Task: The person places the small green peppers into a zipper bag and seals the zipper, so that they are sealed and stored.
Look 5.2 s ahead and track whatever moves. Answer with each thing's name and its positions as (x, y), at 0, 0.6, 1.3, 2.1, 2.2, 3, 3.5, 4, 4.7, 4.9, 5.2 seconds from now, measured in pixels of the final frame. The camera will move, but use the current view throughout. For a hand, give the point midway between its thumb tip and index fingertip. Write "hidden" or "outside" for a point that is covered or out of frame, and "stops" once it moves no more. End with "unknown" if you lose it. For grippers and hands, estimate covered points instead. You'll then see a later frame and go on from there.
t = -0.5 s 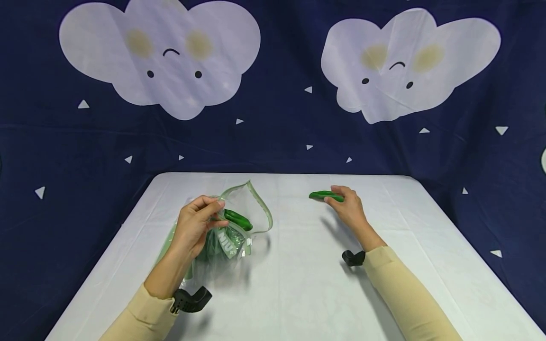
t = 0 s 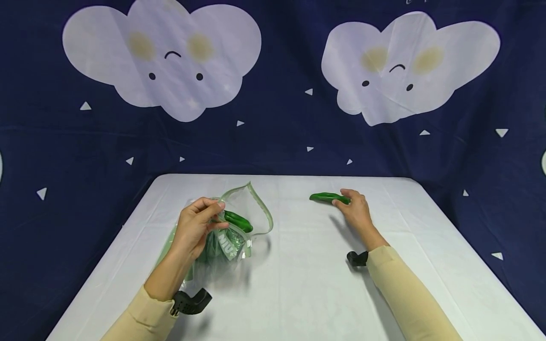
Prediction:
small green pepper: (330, 198) (330, 198) (331, 198) (327, 200) (327, 200) (325, 198) (321, 199) (315, 201) (307, 203) (304, 204) (296, 208)
right hand: (339, 196) (344, 196) (345, 197) (340, 201) (340, 202) (339, 202) (335, 203) (331, 205) (324, 207) (321, 209) (314, 212)

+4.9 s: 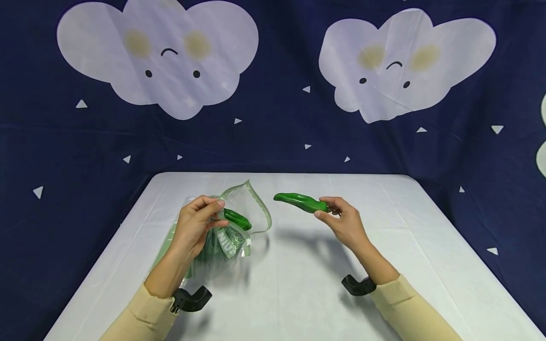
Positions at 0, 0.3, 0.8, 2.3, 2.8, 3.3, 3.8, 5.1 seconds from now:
small green pepper: (301, 202) (294, 206) (276, 209) (241, 209) (236, 210) (233, 214) hidden hidden
right hand: (318, 206) (311, 210) (292, 212) (255, 210) (247, 210) (239, 212) (236, 212) (275, 214)

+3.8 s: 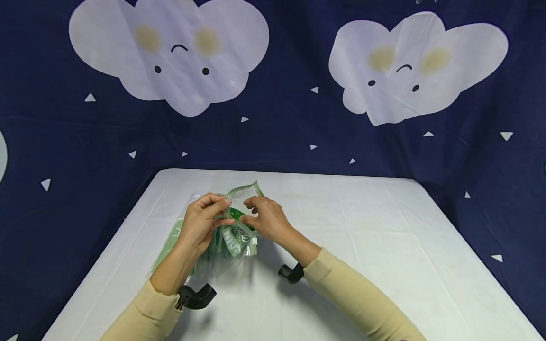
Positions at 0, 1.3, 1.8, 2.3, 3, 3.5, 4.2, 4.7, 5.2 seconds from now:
left hand: (230, 201) (238, 204) (244, 208) (254, 214) (262, 218) (268, 222) (275, 227) (264, 237) (260, 257)
right hand: (243, 211) (282, 214) (291, 221) (297, 227) (301, 236) (302, 242) (302, 248) (299, 253) (296, 257)

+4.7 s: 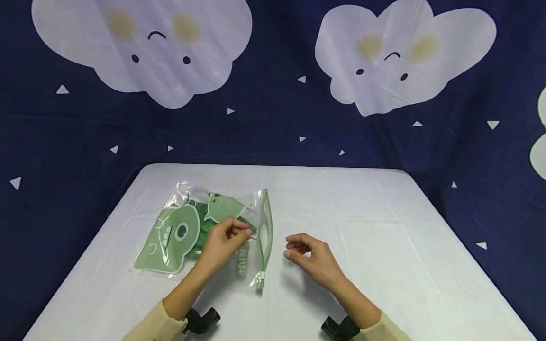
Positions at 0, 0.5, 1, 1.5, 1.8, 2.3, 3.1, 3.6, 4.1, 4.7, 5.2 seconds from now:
left hand: (249, 232) (245, 253) (246, 269) (254, 286) (257, 292) (258, 299) (256, 285) (254, 282) (255, 280) stops
right hand: (285, 247) (282, 251) (278, 259) (271, 270) (266, 276) (262, 280) (260, 277) (259, 274) (260, 262) (259, 240) (258, 226)

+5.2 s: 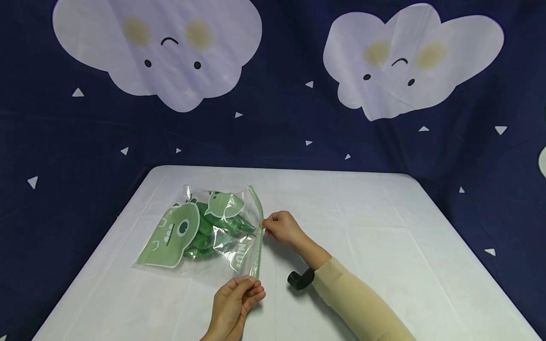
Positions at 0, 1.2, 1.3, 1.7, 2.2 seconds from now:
left hand: (256, 278) (259, 282) (261, 281) (273, 288) (271, 278)
right hand: (263, 228) (263, 193) (263, 191) (264, 191) (279, 196)

